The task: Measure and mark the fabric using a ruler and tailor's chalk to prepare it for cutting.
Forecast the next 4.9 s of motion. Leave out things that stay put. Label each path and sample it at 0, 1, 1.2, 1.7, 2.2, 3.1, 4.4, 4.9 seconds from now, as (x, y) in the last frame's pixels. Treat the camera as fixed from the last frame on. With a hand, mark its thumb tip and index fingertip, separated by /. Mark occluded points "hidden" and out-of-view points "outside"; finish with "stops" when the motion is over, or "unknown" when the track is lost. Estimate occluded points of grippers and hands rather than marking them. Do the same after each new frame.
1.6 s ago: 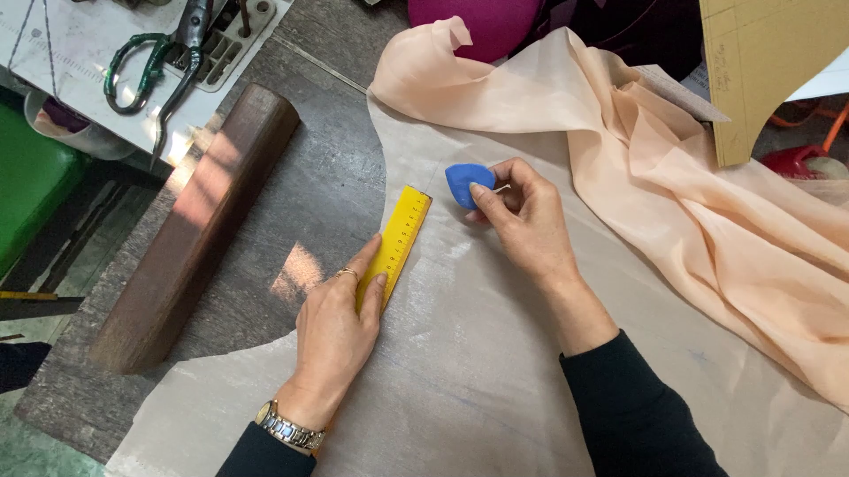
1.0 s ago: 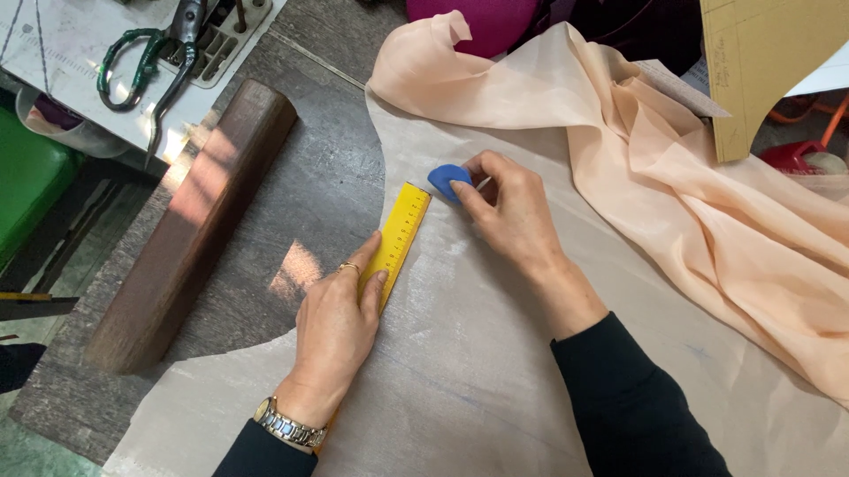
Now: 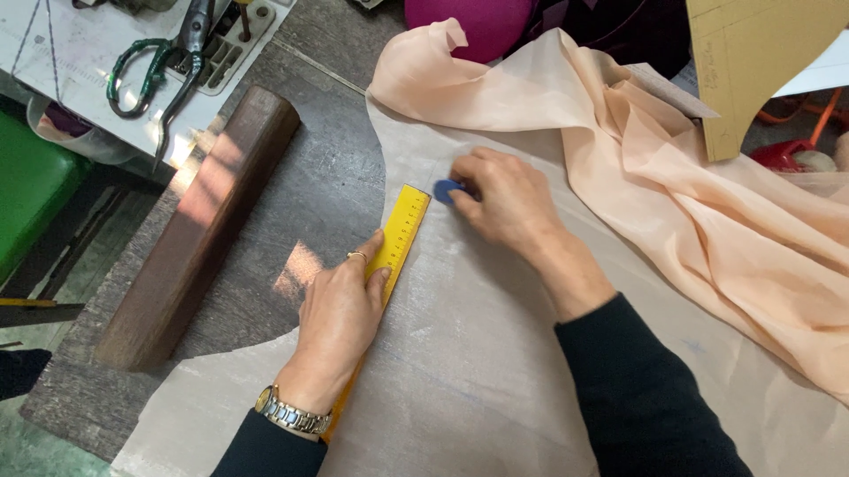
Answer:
long yellow ruler: (362, 315) (460, 394) (532, 433) outside (658, 466) (659, 453) (652, 451) (678, 472)
blue tailor's chalk: (448, 192) outside (846, 359) (803, 344) (791, 334) (762, 330) (732, 333) (758, 353)
left hand: (379, 276)/(376, 239) (503, 338)/(507, 292) (570, 379)/(567, 332) (685, 437)/(672, 389) (682, 425)/(663, 378) (678, 417)/(664, 373) (674, 413)/(653, 368) (703, 433)/(687, 389)
right hand: (455, 195)/(451, 185) outside outside (817, 351)/(812, 343) (800, 339)/(799, 333) (771, 333)/(774, 331) (737, 335)/(744, 334) (766, 358)/(766, 347)

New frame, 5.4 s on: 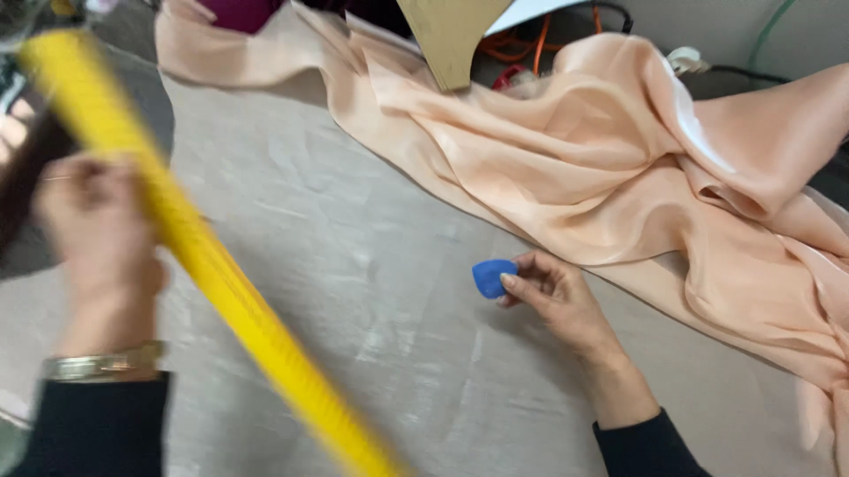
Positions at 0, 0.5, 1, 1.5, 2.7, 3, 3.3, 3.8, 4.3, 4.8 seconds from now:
long yellow ruler: (219, 272) (170, 197) (210, 191) (307, 199) (304, 186) (317, 194) (318, 187) (313, 190) stops
blue tailor's chalk: (494, 278) (438, 267) (429, 260) (521, 272) (505, 257) (516, 266) (517, 264) (511, 262) (502, 254) (502, 253)
left hand: (121, 156)/(114, 164) (45, 175)/(49, 181) (60, 153)/(59, 154) (140, 136)/(136, 138) (154, 128)/(140, 135) (156, 130)/(149, 134) (149, 117)/(139, 124) (156, 131)/(149, 133) stops
right hand: (505, 280)/(509, 275) (447, 278)/(453, 271) (434, 267)/(436, 264) (525, 279)/(528, 290) (510, 259)/(515, 268) (520, 270)/(527, 273) (523, 266)/(530, 274) (515, 264)/(521, 268) (507, 257)/(510, 263) (507, 256)/(511, 262)

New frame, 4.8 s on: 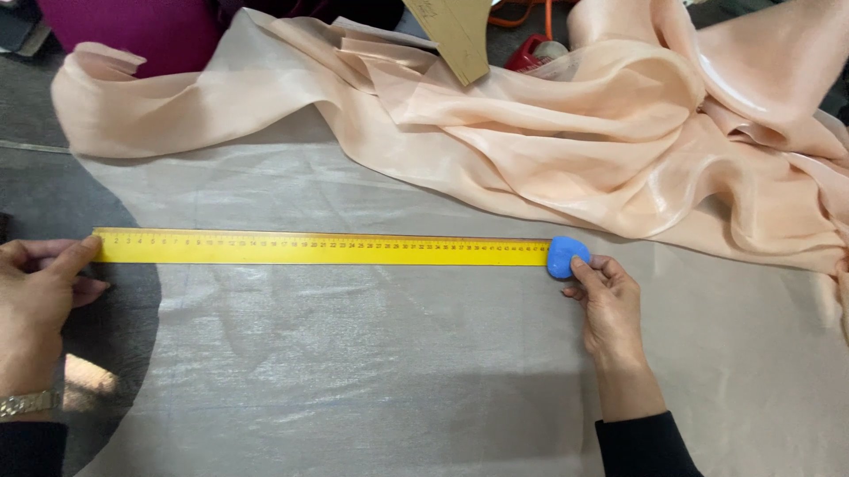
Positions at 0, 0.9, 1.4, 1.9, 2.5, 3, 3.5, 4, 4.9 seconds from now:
long yellow ruler: (334, 249) (321, 247) (326, 250) (329, 250) (321, 250) (346, 246) (347, 246) (350, 245) (360, 246)
blue tailor's chalk: (568, 257) (174, 206) (156, 217) (243, 219) (384, 220) (368, 221) (496, 226) (512, 228) (590, 232)
left hand: (94, 235)/(77, 245) (266, 291)/(238, 252) (296, 308)/(269, 253) (297, 300)/(270, 244) (331, 296)/(314, 253) (445, 278)/(431, 270) (476, 319)/(444, 263) (514, 311)/(492, 254) (530, 311)/(521, 252)
right hand: (576, 259)/(580, 264) (186, 207)/(180, 193) (164, 215)/(157, 205) (249, 216)/(242, 211) (392, 220)/(388, 213) (377, 220)/(367, 214) (506, 229)/(502, 220) (524, 230)/(519, 223) (603, 235)/(598, 226)

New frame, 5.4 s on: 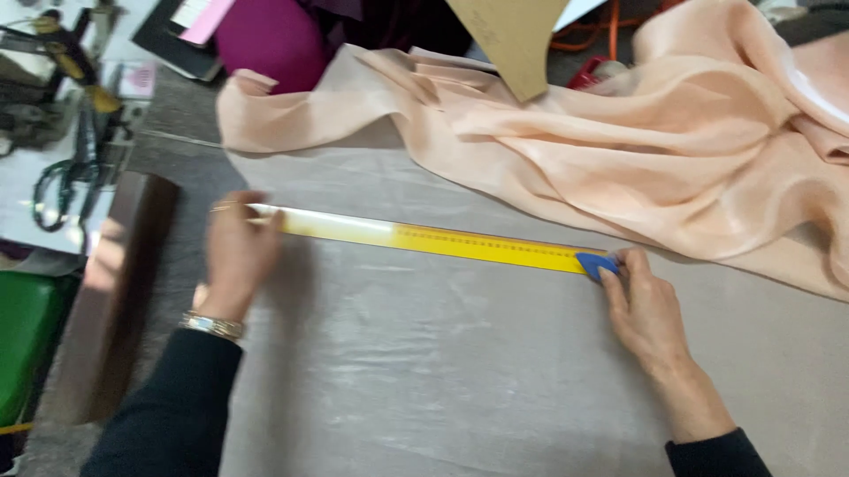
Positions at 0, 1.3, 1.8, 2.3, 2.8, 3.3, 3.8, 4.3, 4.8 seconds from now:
long yellow ruler: (424, 240) (333, 277) (182, 280) (401, 333) (432, 326) (433, 324) (416, 317) (415, 292) (421, 313)
blue tailor's chalk: (596, 266) (554, 314) (620, 331) (691, 270) (652, 243) (641, 242) (608, 252) (625, 244) (618, 248)
left hand: (277, 214)/(260, 197) (157, 192)/(180, 193) (275, 142)/(276, 143) (505, 293)/(516, 260) (513, 284)/(523, 258) (512, 281)/(522, 256) (508, 255)/(508, 229) (524, 261)/(520, 216) (515, 287)/(516, 250)
right hand: (605, 273)/(612, 261) (561, 331)/(571, 322) (630, 346)/(634, 338) (700, 277)/(703, 275) (659, 245)/(657, 243) (645, 244)/(644, 243) (613, 250)/(616, 249) (630, 240)/(636, 245) (624, 245)/(632, 252)

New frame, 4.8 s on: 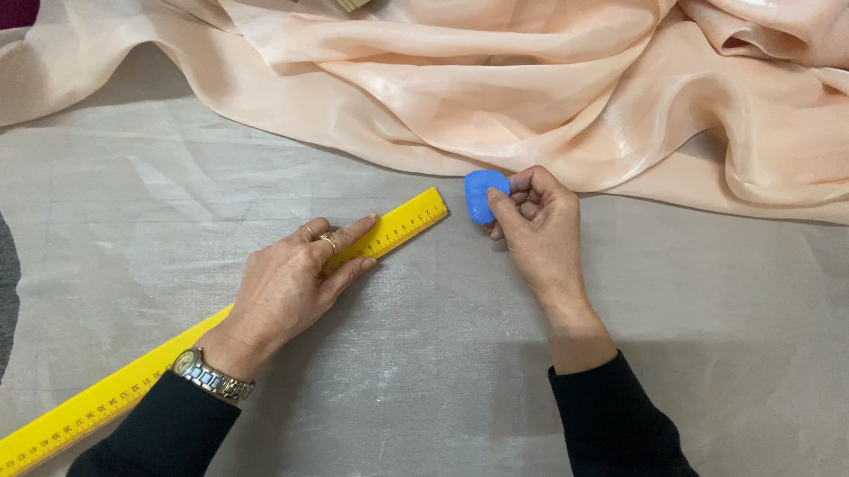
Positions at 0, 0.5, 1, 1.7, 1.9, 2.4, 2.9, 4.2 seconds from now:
long yellow ruler: (241, 321) (241, 317) (241, 318) (243, 319) (242, 319) (244, 326) (267, 359) (280, 360)
blue tailor's chalk: (486, 196) (486, 196) (480, 196) (461, 198) (456, 197) (477, 224) (498, 219) (471, 222)
left hand: (369, 264)/(372, 214) (367, 262)/(371, 214) (367, 263)/(370, 215) (372, 265)/(371, 217) (371, 262)/(369, 217) (369, 264)/(369, 229) (379, 293)/(376, 249) (388, 295)/(387, 252)
right hand: (491, 191)/(502, 199) (490, 191)/(498, 199) (483, 192)/(494, 201) (464, 197)/(471, 200) (462, 196)/(465, 200) (484, 225)/(487, 221) (504, 218)/(510, 214) (479, 221)/(481, 218)

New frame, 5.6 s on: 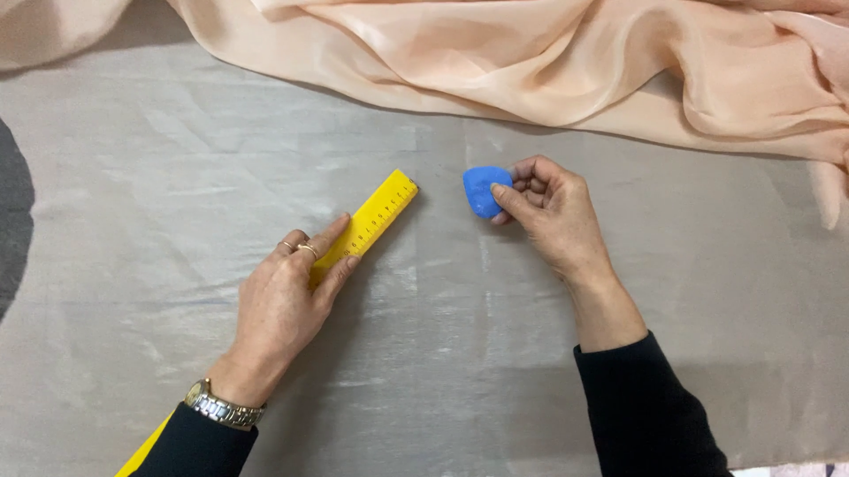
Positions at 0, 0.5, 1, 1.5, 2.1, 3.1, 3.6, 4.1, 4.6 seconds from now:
long yellow ruler: (257, 339) (307, 350) (330, 341) (338, 334) (341, 331) (339, 330) (343, 336) (390, 340) (394, 341)
blue tailor's chalk: (487, 191) (501, 169) (491, 155) (491, 154) (484, 157) (466, 168) (477, 173) (493, 162) (493, 166)
left hand: (350, 263)/(343, 220) (378, 264)/(365, 226) (399, 257)/(386, 220) (411, 252)/(396, 215) (408, 252)/(391, 216) (406, 253)/(391, 218) (411, 255)/(393, 219) (438, 272)/(411, 231) (442, 274)/(417, 236)
right hand: (492, 191)/(500, 184) (506, 169)/(513, 158) (493, 153)/(501, 145) (495, 150)/(501, 144) (489, 152)/(493, 147) (470, 165)/(468, 161) (481, 171)/(484, 168) (498, 160)/(502, 158) (498, 166)/(502, 164)

